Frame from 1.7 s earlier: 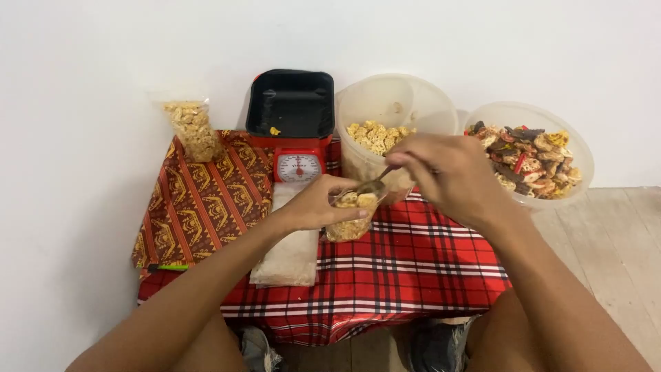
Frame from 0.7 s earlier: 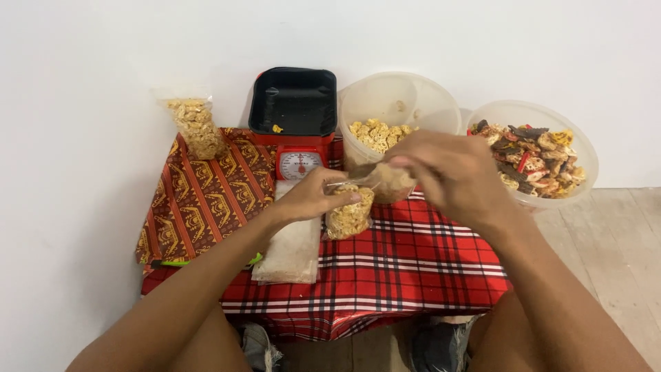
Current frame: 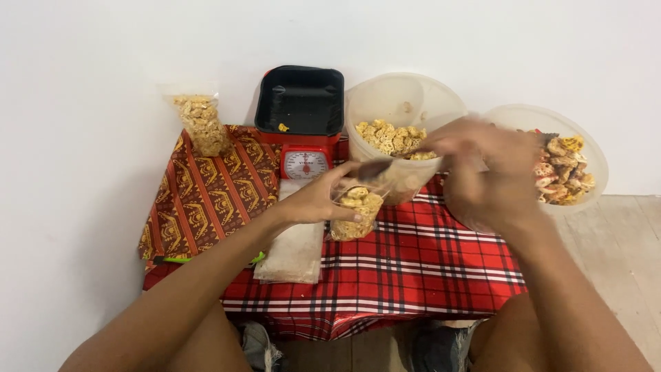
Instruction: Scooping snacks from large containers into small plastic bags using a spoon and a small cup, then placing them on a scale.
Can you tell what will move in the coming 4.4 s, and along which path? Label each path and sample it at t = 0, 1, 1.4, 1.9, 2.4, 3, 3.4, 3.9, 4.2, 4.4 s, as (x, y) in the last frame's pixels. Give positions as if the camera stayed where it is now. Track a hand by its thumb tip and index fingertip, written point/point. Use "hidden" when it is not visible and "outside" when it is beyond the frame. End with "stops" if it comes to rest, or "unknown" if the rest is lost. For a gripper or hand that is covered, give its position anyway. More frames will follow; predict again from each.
metal spoon: (397, 158) (382, 168) (390, 160) (383, 169) (381, 176) (380, 168) (385, 167) (367, 175) (389, 160) (434, 115)
left hand: (359, 221)/(365, 168) (364, 222)/(371, 198) (361, 219)/(367, 195) (363, 219)/(372, 191) (363, 214)/(372, 189) (368, 203)/(374, 188) (366, 206)/(363, 182) (363, 196)/(361, 179) (358, 193)/(354, 184) (360, 199)/(363, 188)
right hand: (460, 137)/(425, 152) (392, 160)/(386, 170) (420, 144)/(408, 153) (402, 154)/(395, 167) (391, 164)/(381, 170) (390, 150)/(391, 162) (393, 171)/(394, 177) (376, 174)/(380, 178) (403, 158)/(404, 174) (469, 97)/(455, 108)

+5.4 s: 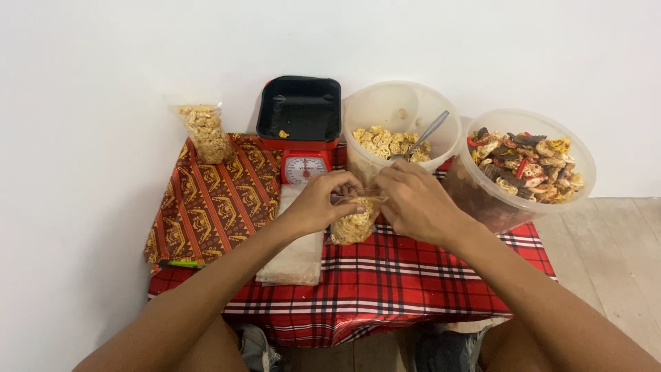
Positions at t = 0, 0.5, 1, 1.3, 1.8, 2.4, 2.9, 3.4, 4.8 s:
left hand: (362, 211)/(362, 196) (362, 216)/(361, 201) (342, 207)/(344, 198) (344, 211)/(344, 205) (344, 205)/(349, 198) (345, 213)/(352, 206) (338, 212)/(342, 192) (341, 203)/(341, 196) (350, 208)/(354, 198)
right hand: (383, 208)/(383, 198) (375, 217)/(379, 207) (370, 208)/(379, 202) (373, 215)/(377, 205) (370, 212)/(366, 203) (374, 217)/(372, 208) (387, 212)/(385, 202) (379, 209)/(377, 203) (376, 211)/(372, 207)

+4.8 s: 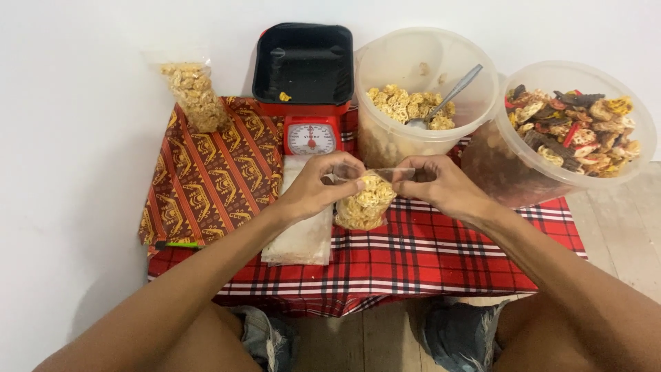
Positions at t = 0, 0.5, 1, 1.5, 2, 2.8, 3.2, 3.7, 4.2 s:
small clear plastic bag of yellow snacks: (365, 199) (369, 198) (372, 186) (370, 189) (368, 189) (370, 198) (370, 204) (376, 196) (371, 189)
left hand: (364, 184)/(368, 172) (366, 187)/(367, 163) (393, 209)/(378, 132) (380, 191)/(382, 149) (384, 201)/(382, 151) (382, 198)/(378, 174) (386, 216)/(377, 160) (387, 216)/(387, 174) (382, 207)/(377, 165)
right hand: (394, 186)/(389, 182) (395, 185)/(396, 175) (387, 172)/(386, 167) (393, 182)/(382, 150) (397, 191)/(377, 152) (399, 186)/(389, 164) (393, 189)/(387, 169) (430, 133)/(410, 130) (471, 75)/(479, 84)

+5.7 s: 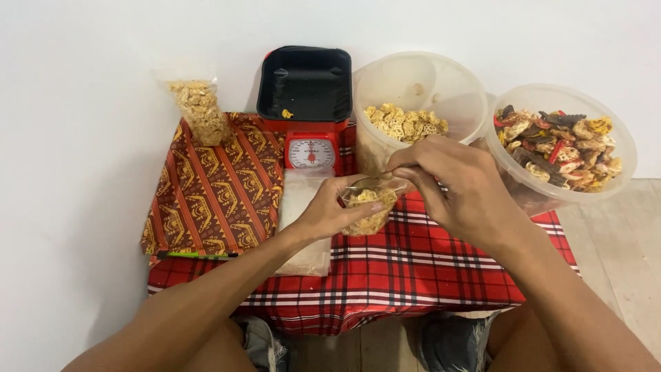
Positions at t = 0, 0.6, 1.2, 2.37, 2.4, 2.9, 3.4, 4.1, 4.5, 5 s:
metal spoon: (395, 172) (398, 172) (452, 107) hidden hidden hidden hidden hidden hidden hidden
small clear plastic bag of yellow snacks: (369, 208) (372, 209) (373, 208) (366, 214) (365, 214) (362, 215) stops
left hand: (382, 207)/(388, 174) (384, 209)/(389, 186) (381, 200)/(392, 184) (371, 213)/(366, 201) (370, 213)/(365, 201) (354, 210)/(355, 199) (347, 206)/(347, 202) (343, 205)/(346, 201) (346, 208)/(352, 196) (357, 212)/(362, 201)
right hand: (401, 168)/(395, 167) (414, 167)/(410, 164) (461, 99)/(458, 94) (392, 211)/(400, 201) (392, 212)/(400, 201) (386, 209)/(393, 203) (385, 216)/(390, 203) (399, 209)/(400, 202) (396, 206)/(396, 202) (382, 215)/(384, 205)

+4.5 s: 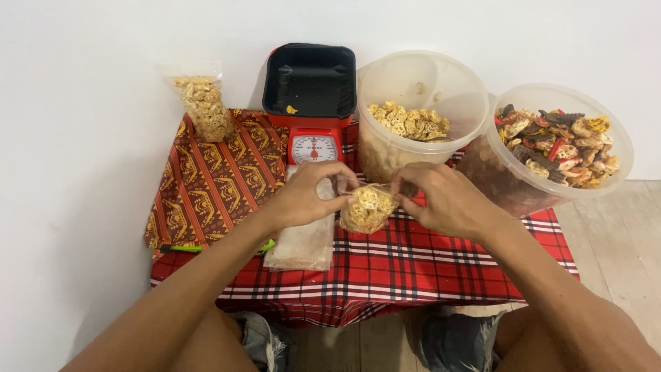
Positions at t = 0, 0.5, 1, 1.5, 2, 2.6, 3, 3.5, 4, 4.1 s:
left hand: (350, 201)/(356, 190) (361, 206)/(365, 195) (359, 201)/(363, 194) (354, 203)/(353, 200) (350, 199)/(349, 194) (353, 198)/(353, 191) (352, 191)/(353, 186) (357, 196)/(357, 189) (338, 203)/(342, 183) (345, 216)/(348, 192)
right hand: (399, 200)/(399, 196) (385, 209)/(387, 199) (382, 205)/(387, 197) (380, 210)/(387, 200) (388, 204)/(389, 195) (399, 195)/(400, 189) (397, 191)/(397, 188) (389, 204)/(392, 198) (348, 237)/(379, 192) (348, 235)/(378, 193)

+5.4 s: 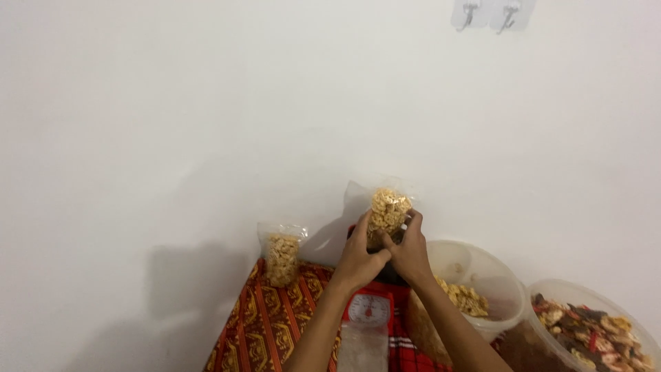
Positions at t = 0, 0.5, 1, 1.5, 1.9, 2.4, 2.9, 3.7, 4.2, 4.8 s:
small clear plastic bag of yellow snacks: (388, 214) (387, 220) (386, 224) (386, 223) (390, 216) (345, 201) (290, 287) (322, 260) (320, 253) (334, 254)
left hand: (389, 257)/(370, 212) (391, 262)/(370, 220) (380, 242)/(356, 214) (383, 248)/(364, 214) (398, 245)/(378, 205) (348, 231)/(321, 189) (278, 314)/(277, 276) (322, 286)/(311, 259) (327, 277)/(308, 264) (372, 339)/(363, 324)
right hand: (377, 231)/(405, 210) (379, 237)/(407, 215) (398, 235)/(421, 213) (391, 237)/(416, 211) (385, 241)/(407, 207) (350, 237)/(370, 185) (285, 310)/(310, 282) (320, 267)/(343, 257) (326, 259)/(342, 259) (395, 358)/(401, 349)

